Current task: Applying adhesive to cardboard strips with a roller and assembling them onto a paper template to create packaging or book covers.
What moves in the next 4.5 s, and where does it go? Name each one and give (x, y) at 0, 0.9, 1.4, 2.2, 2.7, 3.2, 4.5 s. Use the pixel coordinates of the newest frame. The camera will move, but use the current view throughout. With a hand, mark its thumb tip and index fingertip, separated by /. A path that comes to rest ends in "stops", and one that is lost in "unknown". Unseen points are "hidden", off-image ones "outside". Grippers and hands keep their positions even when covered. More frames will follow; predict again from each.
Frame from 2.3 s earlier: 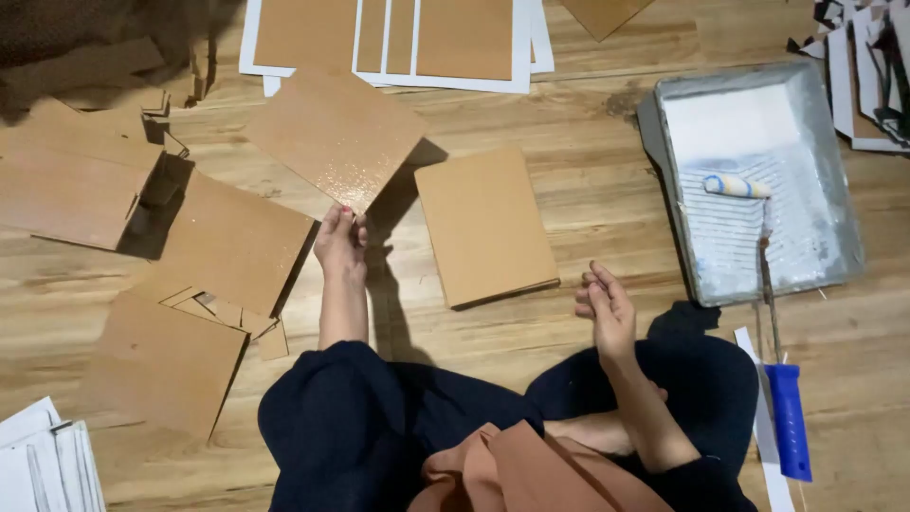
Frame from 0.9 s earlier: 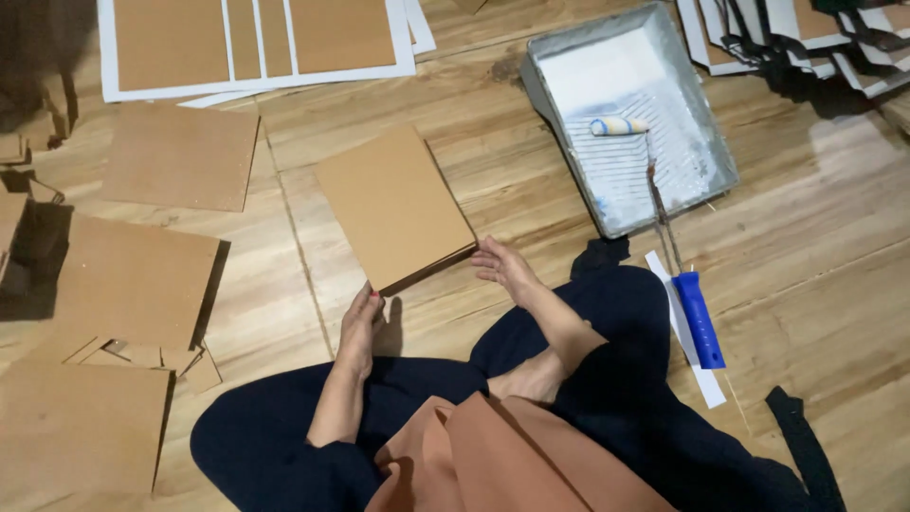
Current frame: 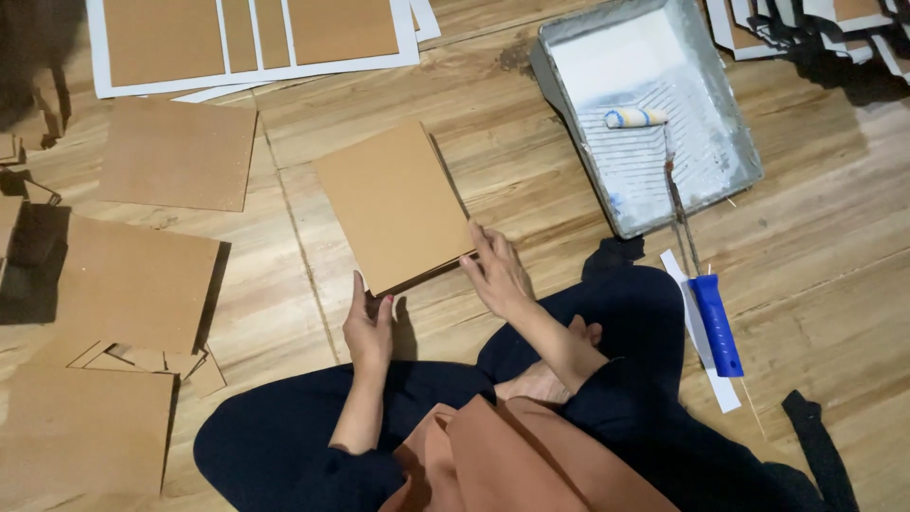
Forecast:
paint roller with blue handle: (684, 228) (684, 228) (684, 228) (655, 240) (617, 268) (436, 266) (688, 218)
left hand: (386, 299)/(354, 274) (374, 294)/(361, 274) (302, 309)/(291, 291) outside (326, 317)/(303, 288) (377, 293)/(364, 281) (375, 292)/(358, 287)
right hand: (461, 261)/(471, 225) (474, 249)/(497, 201) (701, 265)/(760, 239) (520, 396)/(534, 386) (631, 319)/(628, 263) (467, 297)/(430, 271) (705, 261)/(691, 225)

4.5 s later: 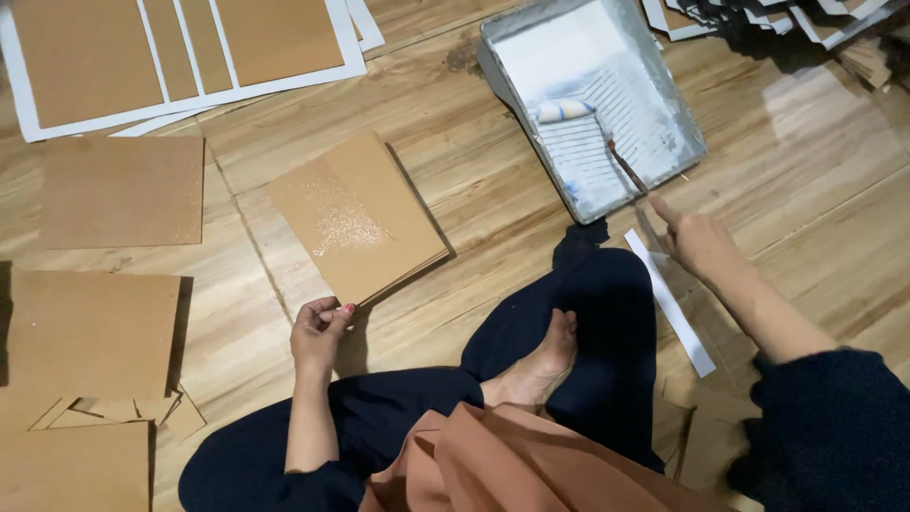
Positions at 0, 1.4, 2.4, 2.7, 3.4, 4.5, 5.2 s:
paint roller with blue handle: (647, 196) (501, 321) (436, 241) (512, 330) (460, 303) (477, 335) (526, 360)
left hand: (353, 306)/(335, 303) (353, 309)/(323, 281) (349, 308)/(321, 280) (350, 306)/(320, 278) (354, 305)/(338, 294) (288, 328)/(279, 313) (286, 318)/(282, 306)
right hand: (668, 235)/(651, 203) (552, 390)/(520, 332) (469, 280)/(441, 240) (574, 381)/(528, 339) (510, 341)/(472, 308) (527, 367)/(492, 341) (584, 417)/(546, 373)

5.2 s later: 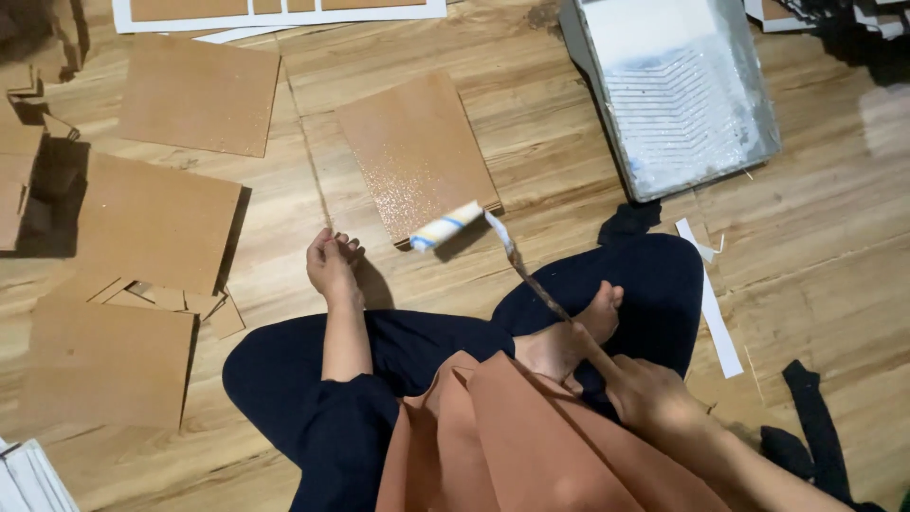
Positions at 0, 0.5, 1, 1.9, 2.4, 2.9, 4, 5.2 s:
paint roller with blue handle: (563, 316) (567, 316) (570, 297) (523, 169) (696, 174) (685, 173) stops
left hand: (331, 242)/(329, 230) (347, 236)/(347, 223) (356, 234)/(354, 219) (377, 234)/(369, 212) (378, 227)/(367, 204) (378, 228)/(369, 208) (378, 226)/(370, 208) (390, 239)/(384, 219)
right hand: (610, 382)/(579, 333) (618, 377)/(578, 329) (618, 367)/(581, 318) (540, 205)/(524, 165) (700, 200)/(703, 174) (605, 185)/(611, 164) (508, 203)/(500, 189) (533, 187)/(513, 189)

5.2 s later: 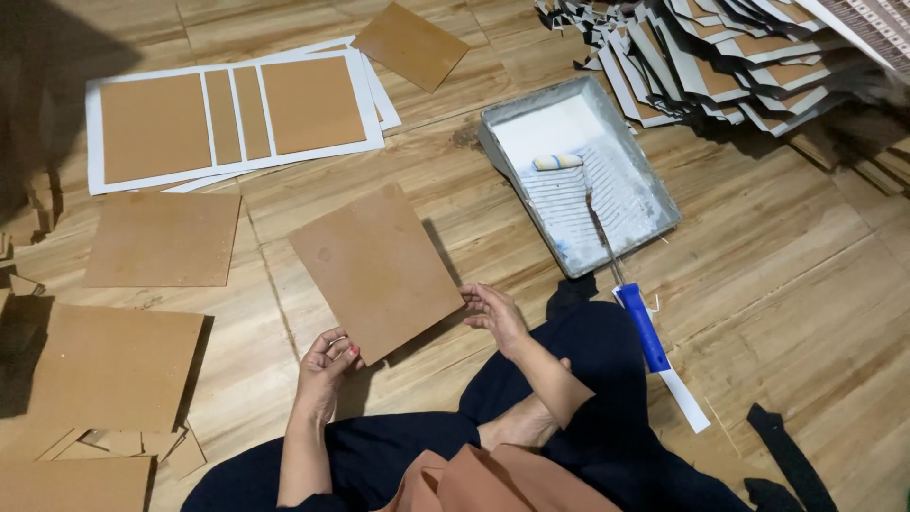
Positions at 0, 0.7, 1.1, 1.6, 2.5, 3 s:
brown cardboard panel: (377, 272) (377, 278) (376, 273) (356, 259) outside outside
left hand: (354, 351)/(346, 332) (350, 348)/(344, 329) (349, 344)/(343, 327) (341, 350)/(331, 330) outside unknown
right hand: (478, 285)/(462, 288) (468, 294)/(455, 292) (472, 289)/(458, 288) (501, 277)/(468, 278) (492, 289)/(470, 289) (477, 276)/(468, 278)

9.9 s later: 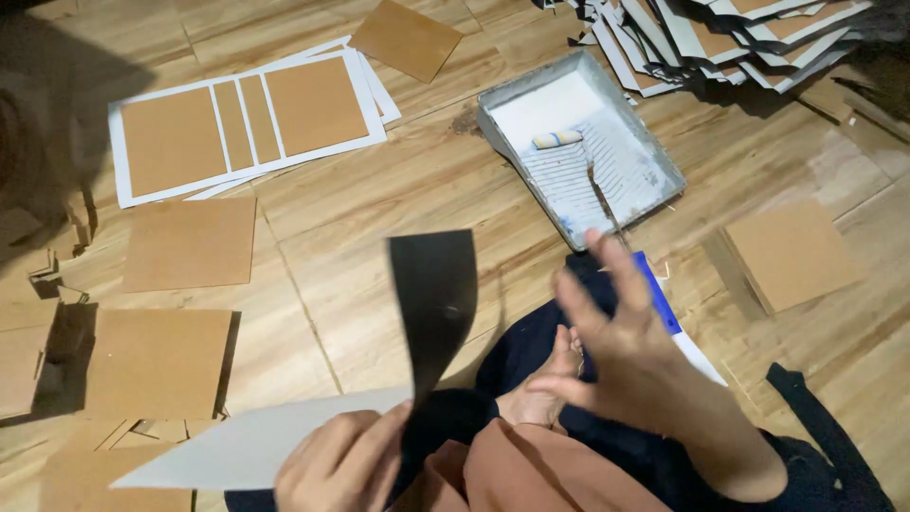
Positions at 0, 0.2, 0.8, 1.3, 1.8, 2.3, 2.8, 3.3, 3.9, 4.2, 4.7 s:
white cover sheet with black back: (355, 405) (403, 419) (444, 226) (410, 281) (411, 270) (417, 261) (406, 270) (416, 274) stops
brown cardboard panel: (158, 363) (158, 363) (158, 363) (158, 363) (158, 363) (158, 363) (158, 363) (158, 363) (158, 363) (227, 293) (353, 303)
left hand: (393, 431)/(404, 411) (466, 433)/(478, 415) (286, 333)/(311, 310) (375, 357)/(391, 311) (342, 362)/(333, 332) (358, 373)/(359, 331) (364, 390)/(359, 354) (246, 372)/(250, 371) (210, 396)/(210, 395) (251, 383)/(253, 385) (307, 387)/(315, 393)
right hand: (536, 383)/(556, 287) (526, 395)/(484, 355) (527, 190)/(488, 196) (536, 285)/(518, 278) (537, 272)/(524, 256) (541, 274)/(525, 251) (533, 286)/(514, 251) (528, 281)/(520, 246) (528, 271)/(522, 237) (449, 260)/(439, 246) (420, 269)/(421, 268)

